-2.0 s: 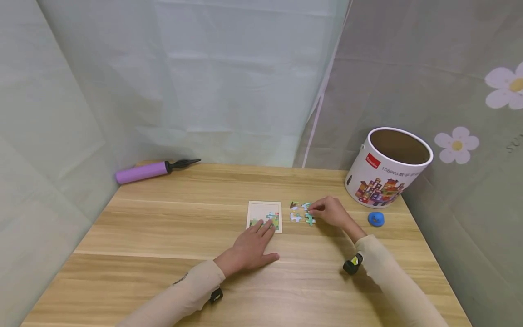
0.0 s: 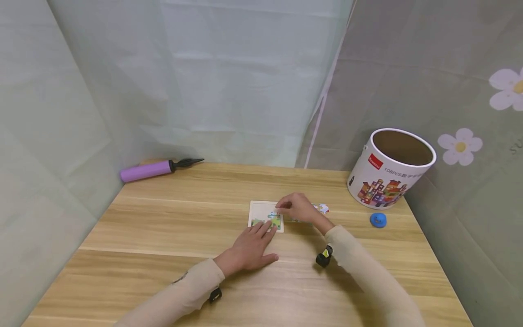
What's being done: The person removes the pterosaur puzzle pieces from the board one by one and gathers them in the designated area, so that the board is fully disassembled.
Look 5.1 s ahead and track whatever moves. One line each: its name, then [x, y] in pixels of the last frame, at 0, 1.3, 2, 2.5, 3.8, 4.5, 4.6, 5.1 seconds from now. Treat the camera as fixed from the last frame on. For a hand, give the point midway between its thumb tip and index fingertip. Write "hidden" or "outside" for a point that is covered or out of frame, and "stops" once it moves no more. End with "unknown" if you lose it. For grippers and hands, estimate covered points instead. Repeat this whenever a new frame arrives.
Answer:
blue and white puzzle piece with red spot: [275, 216] [275, 217] [275, 215] [281, 214] [325, 219] stops
right hand: [267, 210] [262, 215] [262, 212] [270, 209] [315, 215] [316, 215] [316, 216] [305, 210]

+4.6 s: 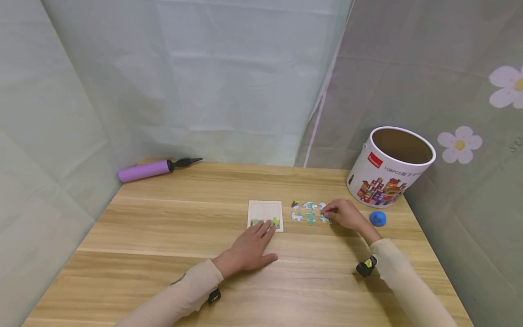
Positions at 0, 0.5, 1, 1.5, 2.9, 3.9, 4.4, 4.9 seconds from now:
green puzzle piece with dark corner: [255, 223] [255, 223] [255, 223] [255, 223] [255, 224] [265, 217] [287, 222] [296, 228]
right hand: [315, 215] [305, 209] [279, 209] [256, 212] [246, 220] [257, 210] [279, 216] [288, 222]

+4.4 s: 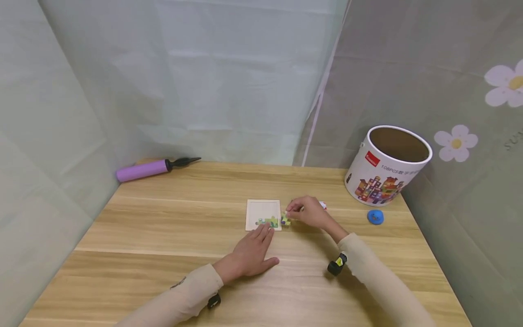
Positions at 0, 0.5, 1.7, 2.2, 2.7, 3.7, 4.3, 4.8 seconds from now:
green puzzle piece with dark corner: [285, 221] [294, 226] stops
light green puzzle edge piece: [263, 222] [263, 222] [263, 222] [263, 222] [263, 222] [263, 222] [264, 221] [278, 214]
right hand: [277, 215] [286, 221] [284, 218] [270, 215] [255, 216] [249, 222] [251, 217] [266, 210]

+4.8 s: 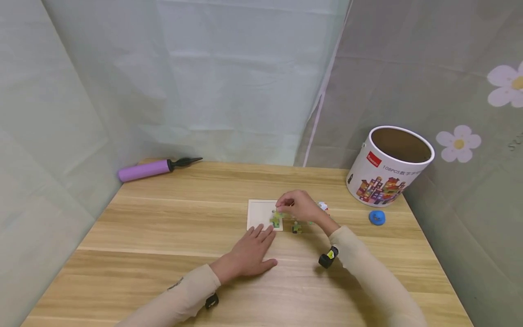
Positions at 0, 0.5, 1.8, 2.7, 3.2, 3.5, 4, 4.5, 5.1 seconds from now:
light green puzzle edge piece: [279, 214] [300, 219] [311, 229] stops
right hand: [268, 210] [287, 214] [299, 228] [299, 228] [292, 218] [279, 217] [266, 219] stops

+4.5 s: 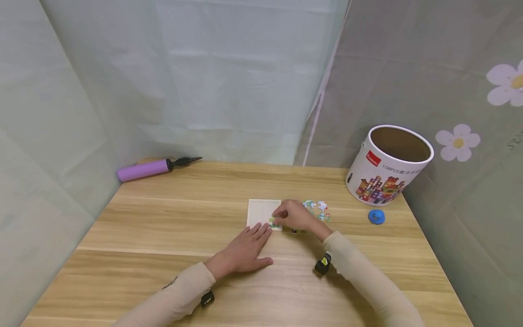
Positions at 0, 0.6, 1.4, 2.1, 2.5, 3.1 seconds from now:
green and yellow puzzle corner piece: [275, 222] [274, 221] [288, 219] [313, 225] [321, 228] [327, 231]
right hand: [263, 220] [264, 220] [278, 212] [305, 217] [313, 221] [318, 225]

